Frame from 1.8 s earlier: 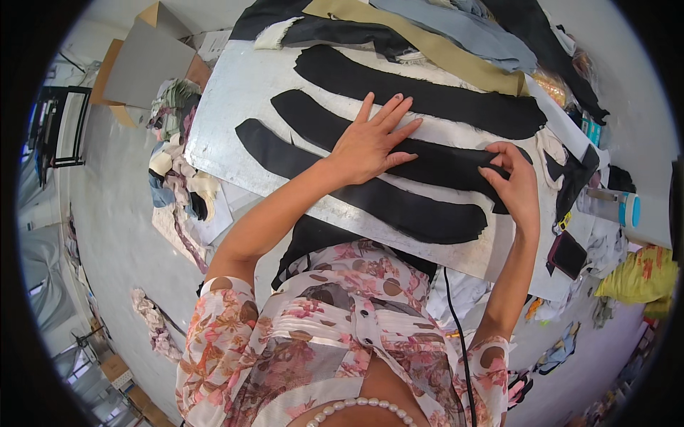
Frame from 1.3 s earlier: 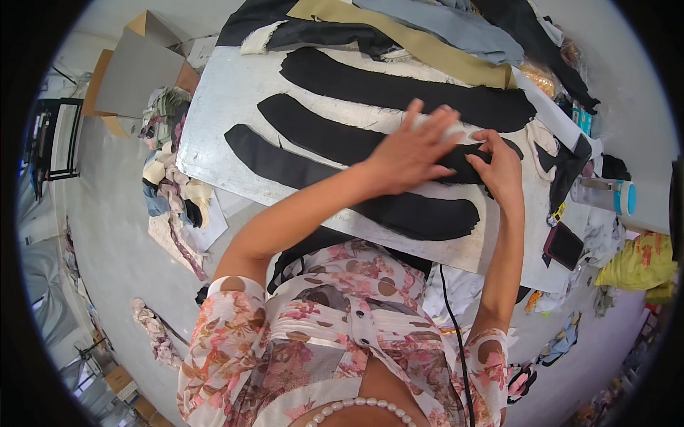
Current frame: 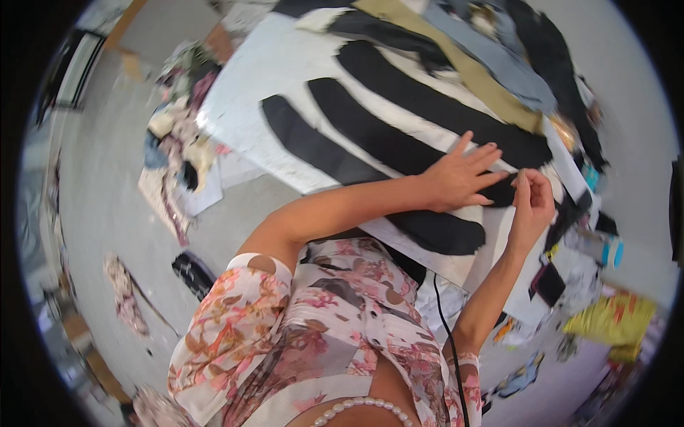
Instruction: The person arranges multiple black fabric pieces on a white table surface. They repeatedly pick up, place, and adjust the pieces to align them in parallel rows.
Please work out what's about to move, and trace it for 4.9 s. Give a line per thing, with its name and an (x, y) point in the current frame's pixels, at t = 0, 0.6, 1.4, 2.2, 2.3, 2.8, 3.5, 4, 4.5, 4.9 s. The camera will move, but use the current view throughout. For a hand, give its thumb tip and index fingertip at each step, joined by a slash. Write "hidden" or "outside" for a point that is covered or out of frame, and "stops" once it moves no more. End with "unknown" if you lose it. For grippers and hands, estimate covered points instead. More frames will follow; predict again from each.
sheer black interfacing strip: (355, 172) (345, 164) (377, 135) (546, 338) (549, 341) (459, 224) (406, 170) (387, 142) (389, 144) (401, 149)
left hand: (483, 203)/(499, 172) (252, 105)/(262, 98) (289, 116)/(280, 86) (276, 111)/(265, 84) (276, 110)/(263, 84) (426, 188)/(451, 218) (365, 104)/(371, 108) (328, 89)/(315, 93) (337, 81)/(329, 63) (369, 96)/(366, 63)
right hand: (521, 173)/(522, 170) (311, 128)/(315, 125) (395, 101)/(379, 101) (589, 342)/(584, 339) (591, 346)/(588, 341) (465, 225)/(467, 218) (452, 215)/(457, 181) (434, 181)/(440, 153) (436, 173)/(443, 146) (445, 176)/(455, 149)

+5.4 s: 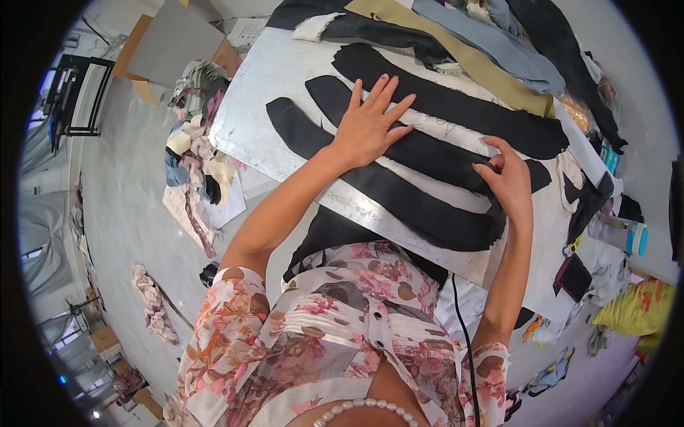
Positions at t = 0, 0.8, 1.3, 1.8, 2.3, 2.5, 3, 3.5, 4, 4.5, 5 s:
sheer black interfacing strip: (417, 153) (406, 145) (420, 148) (410, 148) (395, 151) (395, 151) (395, 151) (395, 151) hidden hidden hidden
black curved fabric strip: (451, 106) (451, 106) (451, 106) (451, 106) (451, 106) (451, 106) (431, 103) (460, 101) (415, 167) (405, 147) (413, 154)
left hand: (406, 128)/(412, 95) (462, 172)/(475, 139) (460, 172)/(476, 146) (461, 173)/(476, 146) (398, 129)/(402, 113) (320, 103)/(319, 92) (358, 56)/(369, 61) (398, 40)/(403, 55) (345, 101)/(331, 117) (328, 93)/(317, 103) (369, 104)/(360, 74)
right hand: (475, 169)/(484, 144) (502, 173)/(516, 149) (532, 180)/(544, 162) (538, 162)/(535, 162) (379, 66)/(386, 61) (371, 59)/(378, 58) (388, 46)/(385, 43) (510, 115)/(508, 96) (485, 200)/(487, 177) (464, 167)/(471, 149) (457, 169)/(463, 148)

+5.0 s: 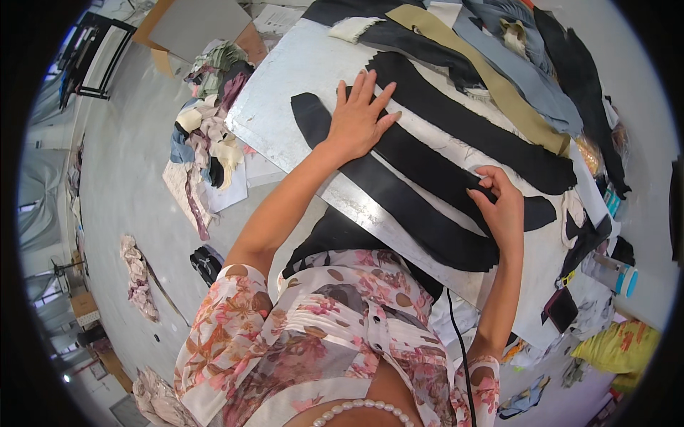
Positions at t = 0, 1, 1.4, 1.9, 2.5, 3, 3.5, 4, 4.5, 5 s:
black curved fabric strip: (430, 171) (434, 172) (434, 168) (436, 173) (444, 176) (401, 184) stops
sheer black interfacing strip: (387, 192) (387, 192) (387, 192) (387, 192) (387, 192) (387, 192) (367, 171) (369, 147) (411, 163) (351, 168)
left hand: (395, 115)/(391, 83) (473, 198)/(489, 167) (471, 196)/(485, 164) unknown
right hand: (470, 192)/(479, 173) (500, 210)/(511, 190) (520, 211)/(531, 194) (539, 216)/(550, 201) (559, 199)/(556, 194) (436, 182)/(439, 177) (336, 123)/(342, 124) (381, 101)/(380, 101) (436, 115)/(430, 108) (352, 157)/(350, 131)

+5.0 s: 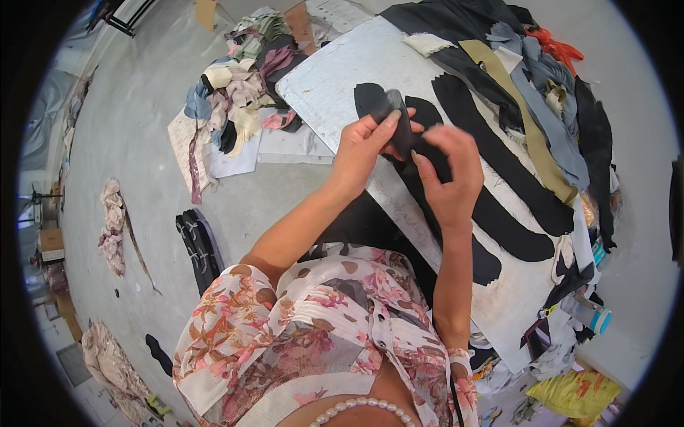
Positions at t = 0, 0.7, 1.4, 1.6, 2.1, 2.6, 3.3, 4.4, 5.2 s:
sheer black interfacing strip: (411, 165) (437, 185) (456, 165) (473, 175) (453, 167) (420, 173) (432, 171) (449, 175) (507, 253)
stack of sheer black strips: (430, 208) (430, 208) (424, 197) (410, 188) (410, 197) (409, 208) (409, 214) (409, 212) (396, 200)
left hand: (393, 114)/(409, 113) (402, 112)/(416, 125) (379, 165)/(394, 155) (353, 145)/(365, 137) (401, 188)/(412, 169) (421, 195)/(430, 173) (416, 195)/(416, 185) (417, 211)/(409, 202) (425, 235)/(448, 218)
right hand: (416, 156)/(429, 133) (444, 205)/(443, 201) (472, 168)/(461, 168) (488, 179)/(480, 172) (474, 168)/(465, 163) (421, 170)/(422, 164) (422, 213)/(440, 180) (451, 197)/(456, 192) (535, 273)/(540, 263)

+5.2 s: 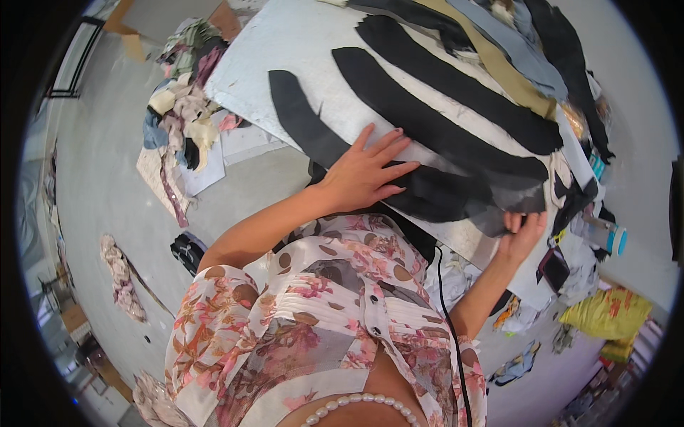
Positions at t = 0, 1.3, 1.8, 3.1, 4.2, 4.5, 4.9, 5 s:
sheer black interfacing strip: (494, 186) (508, 217) (486, 202) (405, 133) (422, 125) (422, 125) (424, 124) (419, 121)
stack of sheer black strips: (347, 162) (358, 173) stops
left hand: (397, 189)/(415, 165) (473, 159)/(482, 144) (455, 143)/(450, 138) (349, 67)/(347, 72) (381, 75)/(383, 44) (374, 67)/(380, 41) (457, 149)/(474, 129) (460, 156)/(475, 131)
right hand: (531, 200)/(534, 188) (516, 258)/(525, 236) (427, 181)/(452, 152) (470, 189)/(470, 163) (474, 156)/(483, 137) (473, 149)/(485, 134) (473, 146)/(485, 132) (482, 161)/(491, 142)

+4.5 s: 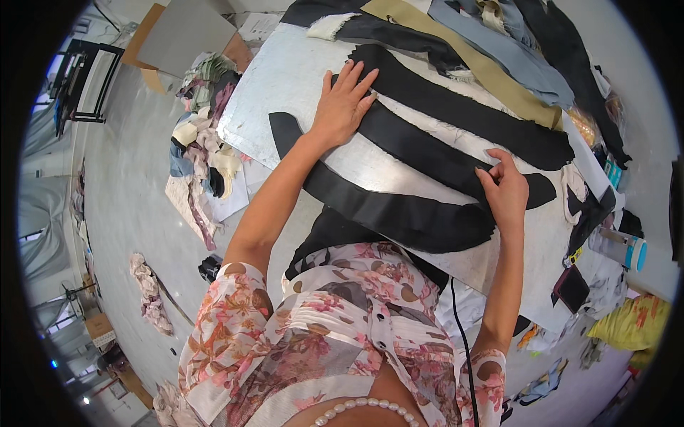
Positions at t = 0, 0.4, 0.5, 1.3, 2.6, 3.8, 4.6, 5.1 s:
sheer black interfacing strip: (422, 154) (426, 152) (420, 149) (431, 157) (407, 146) hidden hidden hidden
black curved fabric strip: (462, 111) (462, 111) (462, 111) (462, 111) (473, 112) (444, 170) (415, 151) (430, 160)
left hand: (372, 98)/(376, 70) (461, 175)/(478, 152) (464, 181)/(479, 154) (458, 187)/(482, 157) (352, 102)/(353, 94) (364, 107)/(363, 111) (352, 86)/(347, 70) (414, 127)/(420, 92)
right hand: (479, 173)/(490, 155) (479, 169)/(490, 154) (489, 184)/(497, 163) (538, 193)/(553, 175) (395, 57)/(398, 56) (511, 215)/(519, 199) (462, 177)/(472, 163) (469, 178)/(479, 158)

